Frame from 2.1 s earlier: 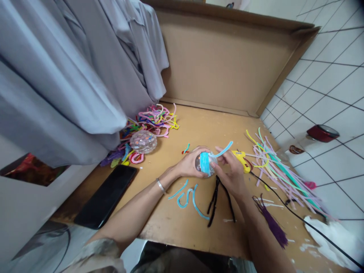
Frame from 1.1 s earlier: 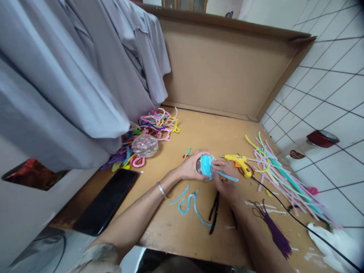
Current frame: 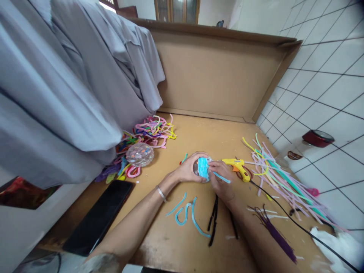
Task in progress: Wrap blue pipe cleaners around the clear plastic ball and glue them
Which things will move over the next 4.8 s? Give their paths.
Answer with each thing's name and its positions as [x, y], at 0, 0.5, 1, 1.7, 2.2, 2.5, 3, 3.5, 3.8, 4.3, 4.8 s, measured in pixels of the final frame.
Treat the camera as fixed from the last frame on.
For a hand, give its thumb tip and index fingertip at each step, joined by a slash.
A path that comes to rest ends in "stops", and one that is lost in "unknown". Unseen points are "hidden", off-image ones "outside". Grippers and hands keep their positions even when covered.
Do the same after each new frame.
blue pipe cleaner: [220, 177] [218, 178] [215, 179] [214, 181] [215, 181] [216, 181] [216, 181] [216, 181] [216, 181] [215, 182] [215, 184]

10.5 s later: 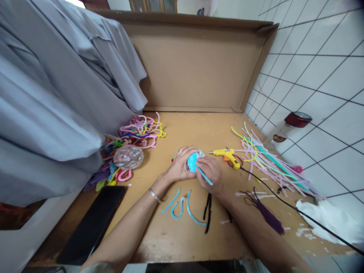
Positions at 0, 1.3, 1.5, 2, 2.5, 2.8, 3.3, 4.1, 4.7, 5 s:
blue pipe cleaner: [204, 176] [205, 177] [210, 161] [199, 141] [200, 140] [200, 139] [201, 139] [193, 134] stops
yellow hot glue gun: [227, 154] [227, 154] [227, 154] [227, 154] [227, 154] [227, 154] [227, 154] [226, 144] [215, 147] [215, 148]
right hand: [198, 169]/[194, 165] [200, 166]/[194, 165] [200, 161]/[195, 161] [196, 150]/[197, 153] [196, 156]/[196, 152] [196, 157]/[197, 152] [202, 152]/[204, 148] [227, 151]/[233, 148] [216, 153]/[221, 151] [217, 153]/[221, 152]

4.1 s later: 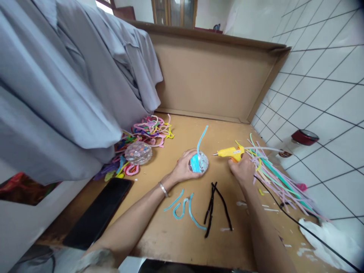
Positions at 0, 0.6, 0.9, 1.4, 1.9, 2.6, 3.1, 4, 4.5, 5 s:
yellow hot glue gun: [232, 152] [222, 154] stops
right hand: [232, 159]/[238, 157] [222, 160]/[226, 159] [222, 160]/[226, 159] [221, 161]/[226, 157] [222, 161]/[227, 157] [221, 160]/[227, 156] [222, 160]/[226, 158] stops

